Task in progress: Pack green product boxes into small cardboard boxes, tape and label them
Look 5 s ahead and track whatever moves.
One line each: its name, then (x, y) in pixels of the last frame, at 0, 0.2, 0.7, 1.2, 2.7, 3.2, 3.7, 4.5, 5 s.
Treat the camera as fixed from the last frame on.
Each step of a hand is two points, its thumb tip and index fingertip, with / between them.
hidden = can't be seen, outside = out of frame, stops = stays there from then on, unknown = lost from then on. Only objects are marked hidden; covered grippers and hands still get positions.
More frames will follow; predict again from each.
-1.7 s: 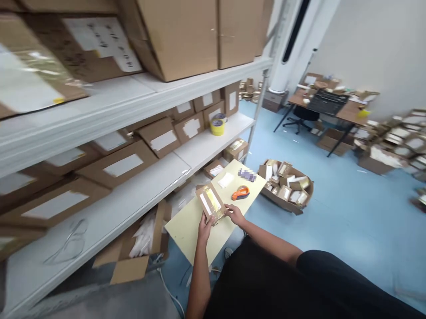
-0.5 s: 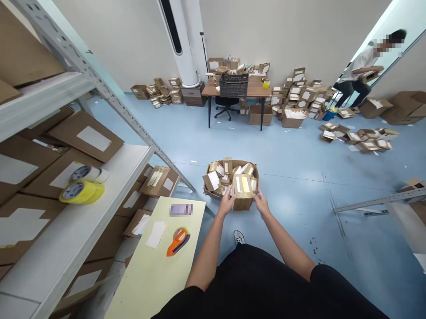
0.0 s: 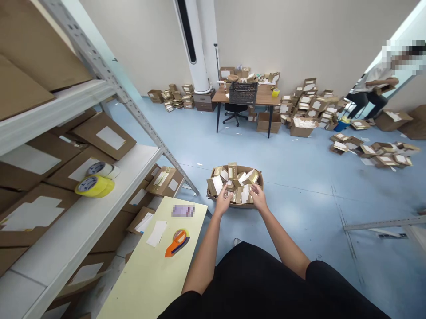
orange tape dispenser: (177, 242) (177, 242) (177, 242) (179, 249) (161, 257) (112, 293) outside (112, 254) (91, 226)
left hand: (233, 193)/(228, 184) (223, 200)/(217, 190) (150, 265)/(144, 253) (138, 299)/(134, 291) outside/(114, 310) outside outside (55, 308)/outside (52, 315)/outside
right hand: (249, 190)/(251, 184) (232, 195)/(233, 186) (164, 248)/(163, 234) (171, 256)/(165, 247) (157, 273)/(156, 262) (107, 315)/(115, 302) outside (109, 265)/(107, 254) (101, 227)/(89, 223)

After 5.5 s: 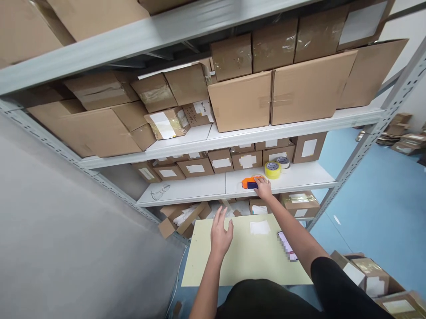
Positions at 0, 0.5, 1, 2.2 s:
left hand: (229, 221)/(227, 208) (216, 237)/(216, 224) (185, 273)/(186, 258) outside
right hand: (256, 188)/(254, 180) (236, 211)/(231, 203) (193, 248)/(188, 240) outside

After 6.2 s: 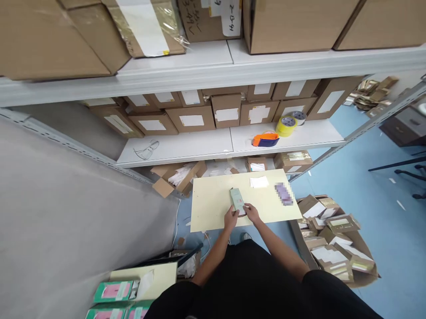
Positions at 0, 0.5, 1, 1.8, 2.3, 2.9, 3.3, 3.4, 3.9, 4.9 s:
green product box: (237, 201) (227, 195) (225, 196) (225, 197) (225, 199) (221, 202) stops
pink tumbler: hidden hidden hidden (225, 196) (223, 181) (219, 188) (218, 180) (219, 177) (222, 176) (222, 183)
left hand: (238, 210)/(236, 205) (227, 198)/(225, 191) (221, 199)/(220, 188) (225, 206)/(224, 192) (226, 205)/(225, 190) (222, 186)/(216, 170) (216, 173)/(215, 157) (218, 170)/(214, 152) (222, 171)/(213, 150) (223, 178)/(210, 154)
right hand: (244, 207)/(243, 205) (232, 197)/(230, 189) (231, 196)/(229, 192) (224, 202)/(225, 196) (224, 170)/(233, 168) (214, 174)/(228, 173) (218, 194)/(222, 170) (217, 194)/(227, 168) (217, 194)/(233, 168) (218, 196)/(235, 171)

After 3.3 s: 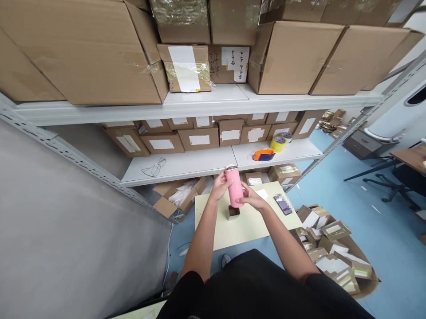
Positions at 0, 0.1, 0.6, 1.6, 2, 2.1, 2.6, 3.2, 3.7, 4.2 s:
pink tumbler: (234, 187) (235, 185) (237, 184) (237, 191) (237, 192) (235, 191) (233, 192) (236, 196) (236, 201) (233, 203)
left hand: (235, 180)/(230, 168) (236, 178)/(228, 164) (238, 178)/(225, 163) (240, 185)/(223, 166) (241, 184)/(223, 167) (239, 184)/(223, 167) (237, 184)/(221, 168) (238, 191)/(233, 173) (235, 199)/(237, 186) (234, 205)/(236, 194)
right hand: (237, 200)/(236, 180) (236, 200)/(239, 178) (237, 199)/(245, 177) (236, 202)/(245, 180) (235, 202)/(245, 182) (236, 200)/(244, 181) (234, 203)/(243, 184) (235, 206)/(243, 186) (238, 219)/(241, 200) (238, 222)/(236, 205)

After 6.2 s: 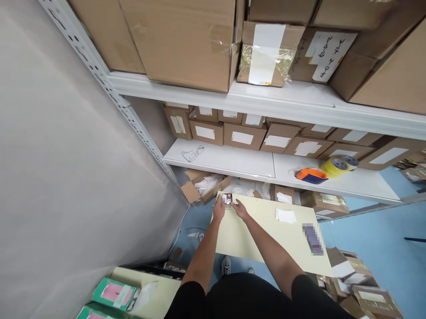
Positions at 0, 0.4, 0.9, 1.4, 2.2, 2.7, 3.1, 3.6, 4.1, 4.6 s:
orange tape dispenser: (311, 175) (311, 175) (311, 175) (305, 174) (289, 229) (294, 242) (299, 243) stops
left hand: (225, 197)/(221, 193) (245, 204)/(244, 197) (281, 203)/(281, 196) (279, 215)/(273, 207) (276, 227)/(276, 218) (275, 240)/(273, 230) (268, 246)/(261, 234) (201, 300)/(196, 280) outside outside
right hand: (230, 202)/(232, 196) (270, 219)/(269, 208) (317, 191)/(319, 179) (314, 181)/(310, 178) (300, 239)/(296, 237) (306, 253)/(301, 246) (296, 244)/(294, 233) (237, 274)/(235, 251) outside outside

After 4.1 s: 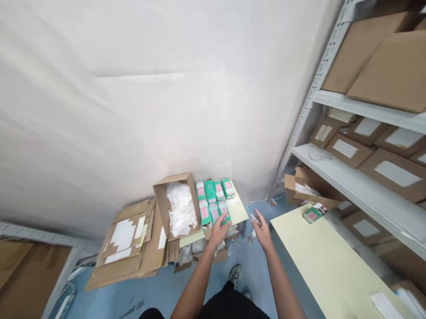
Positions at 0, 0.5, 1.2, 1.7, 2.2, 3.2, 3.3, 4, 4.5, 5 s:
flattened cardboard box with white labels: (125, 237) (125, 237) (125, 237) (126, 243) (129, 240) (119, 235) (125, 237) (213, 271) (275, 286) (305, 260)
left hand: (231, 221)/(229, 213) (181, 244)/(180, 234) (87, 270)/(88, 262) (99, 261)/(99, 256) unknown
right hand: (253, 219)/(255, 210) (209, 233)/(211, 220) (111, 258)/(119, 244) (131, 252)/(134, 244) (134, 256)/(136, 250) (113, 261)/(133, 248) (117, 266)/(138, 253) outside outside (311, 318)/(331, 312)

